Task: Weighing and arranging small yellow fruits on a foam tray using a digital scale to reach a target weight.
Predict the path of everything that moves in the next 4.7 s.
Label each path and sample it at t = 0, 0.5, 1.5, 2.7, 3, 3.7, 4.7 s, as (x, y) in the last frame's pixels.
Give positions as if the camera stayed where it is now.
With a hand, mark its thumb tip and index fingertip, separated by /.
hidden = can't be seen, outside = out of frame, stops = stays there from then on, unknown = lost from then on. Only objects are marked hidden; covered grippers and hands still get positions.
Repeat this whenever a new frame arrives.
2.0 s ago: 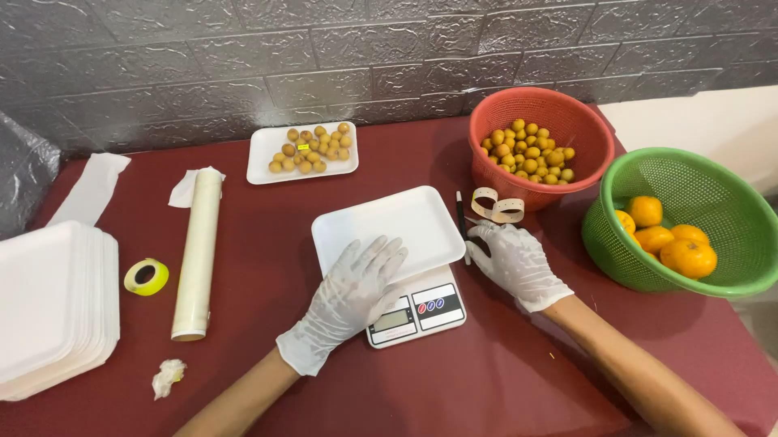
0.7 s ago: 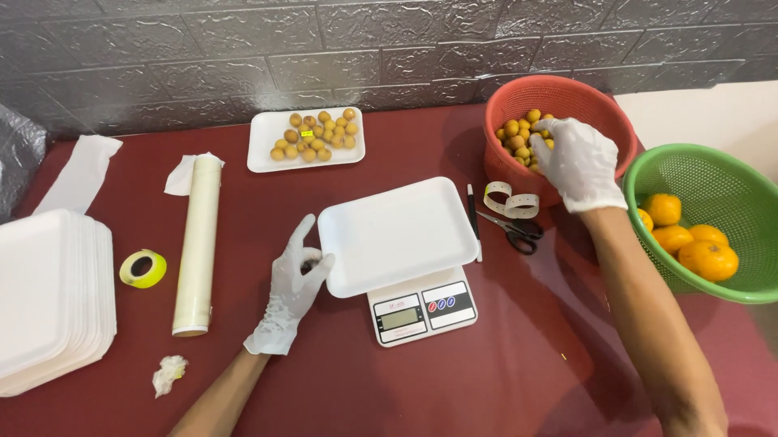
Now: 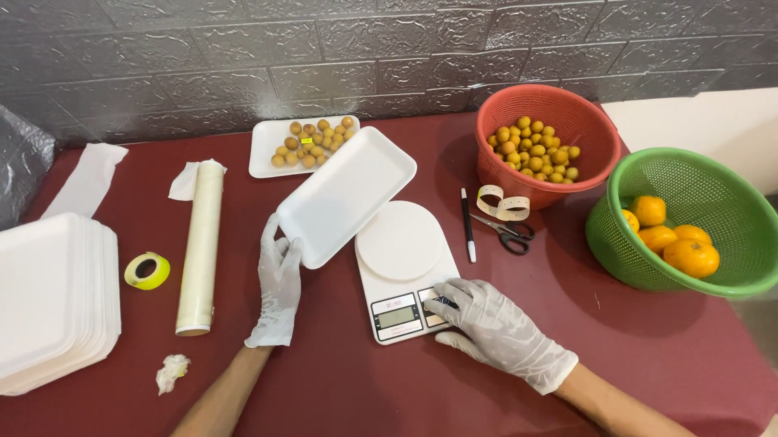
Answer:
white foam tray: (346, 197) (331, 184) (339, 186) (401, 233) stops
small yellow fruit: hidden hidden hidden hidden hidden (441, 160) (382, 224)
left hand: (297, 243)/(278, 214) (296, 240)/(263, 216) (302, 243)/(301, 223) (333, 248)/(336, 213) (313, 249)/(304, 211) stops
right hand: (433, 336)/(425, 302) (436, 329)/(429, 298) (435, 327)/(427, 296) (491, 233)/(488, 225) (561, 139)/(552, 127) (439, 173)/(429, 148) (539, 164)/(529, 155)

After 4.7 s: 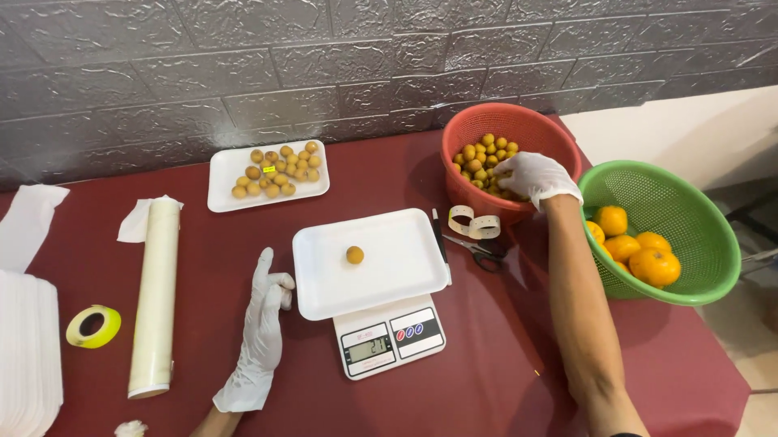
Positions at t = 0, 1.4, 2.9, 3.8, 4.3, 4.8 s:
right hand: (505, 183)/(495, 174) (445, 167)/(440, 159) (391, 264)/(382, 243) (509, 185)/(510, 168) (499, 174)/(507, 160) (402, 251)/(404, 233)

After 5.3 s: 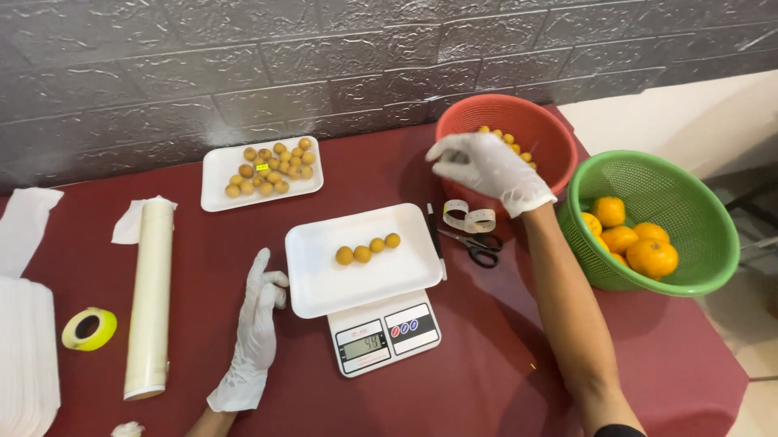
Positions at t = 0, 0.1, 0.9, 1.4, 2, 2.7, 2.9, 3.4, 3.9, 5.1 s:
small yellow fruit: hidden hidden hidden hidden hidden hidden hidden (461, 138) (363, 233) (363, 233)
right hand: (440, 171)/(434, 164) (491, 155)/(489, 147) (488, 182)/(485, 173) (383, 226)/(378, 213) (444, 154)/(442, 146) (496, 183)/(502, 177) (498, 185)/(498, 174) (455, 153)/(454, 135) (363, 244)/(358, 229) (468, 182)/(462, 166)

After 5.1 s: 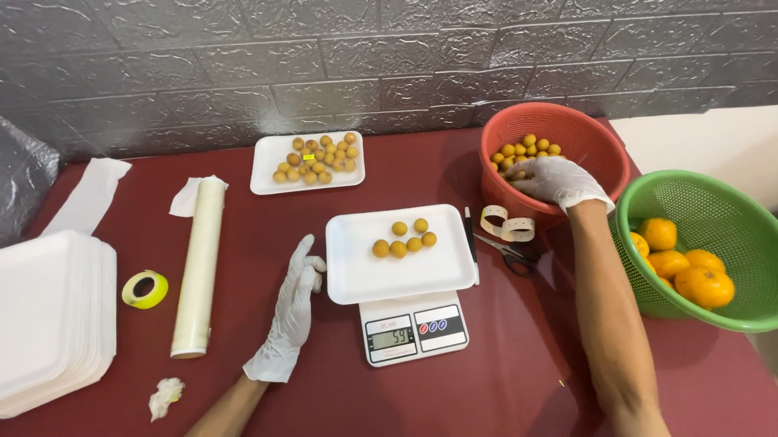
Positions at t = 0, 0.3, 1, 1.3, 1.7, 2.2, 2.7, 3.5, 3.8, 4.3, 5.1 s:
small yellow fruit: hidden hidden hidden hidden hidden hidden hidden (448, 229) (419, 263) (422, 272) (422, 272)
right hand: (509, 188)/(504, 172) (521, 143)/(526, 132) (381, 241)/(378, 222) (431, 178)/(417, 160) (540, 203)/(533, 199) (549, 201)/(545, 188) (549, 196)/(544, 188) (457, 241)/(457, 219) (430, 278)/(428, 248) (436, 231)/(450, 218) (558, 198)/(554, 183)

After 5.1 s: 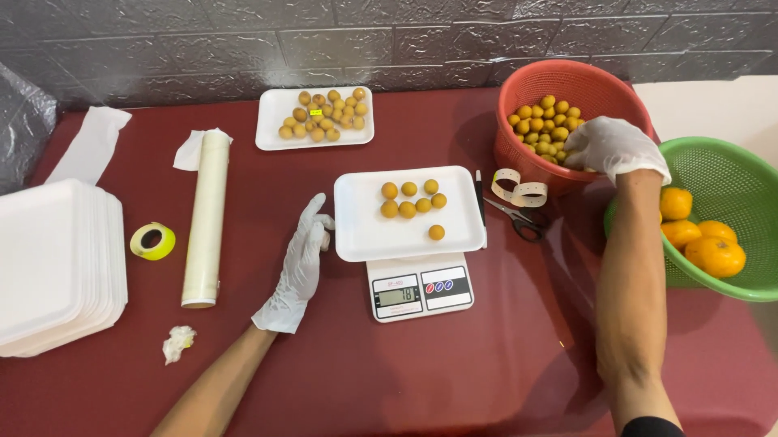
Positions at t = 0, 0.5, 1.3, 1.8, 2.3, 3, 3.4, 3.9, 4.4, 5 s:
small yellow fruit: hidden (496, 145) (411, 233) (410, 226) stops
left hand: (315, 223)/(318, 197) (315, 225)/(317, 196) (313, 227)/(319, 199) (316, 224)/(318, 198) (315, 225)/(317, 196) (317, 225)/(316, 199) (314, 225)/(319, 200) (318, 224)/(332, 212) (317, 224)/(320, 198) (316, 225)/(320, 198)
right hand: (574, 164)/(571, 149) (494, 155)/(492, 137) (420, 251)/(418, 229) (541, 127)/(542, 114) (548, 165)/(556, 169) (551, 144)/(559, 132) (449, 221)/(449, 199) (536, 146)/(535, 136) (555, 164)/(575, 170) (556, 144)/(560, 132)

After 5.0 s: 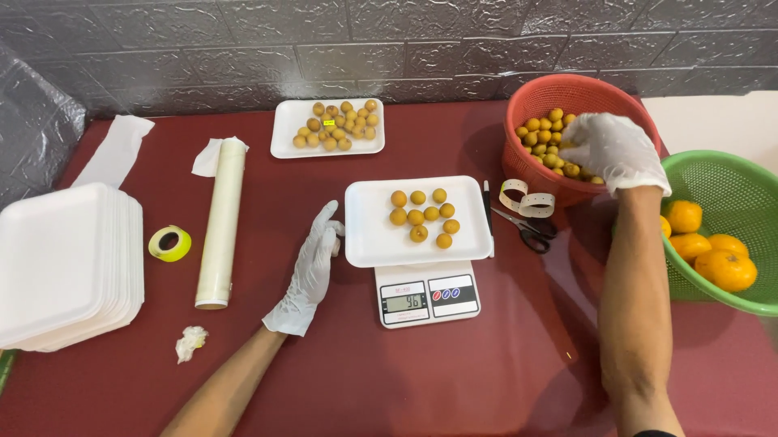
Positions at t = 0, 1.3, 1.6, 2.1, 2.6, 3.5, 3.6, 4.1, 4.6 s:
small yellow fruit: (566, 146) (401, 234) stops
small yellow fruit: hidden hidden hidden hidden hidden hidden hidden (505, 154) (459, 213)
right hand: (563, 156)/(568, 145) (556, 153)/(571, 138) (558, 175)/(568, 179) (547, 166)/(554, 182) (571, 159)/(550, 174) (464, 199)/(453, 182) (471, 190)/(465, 168) (494, 166)/(497, 150) (464, 221)/(458, 203)

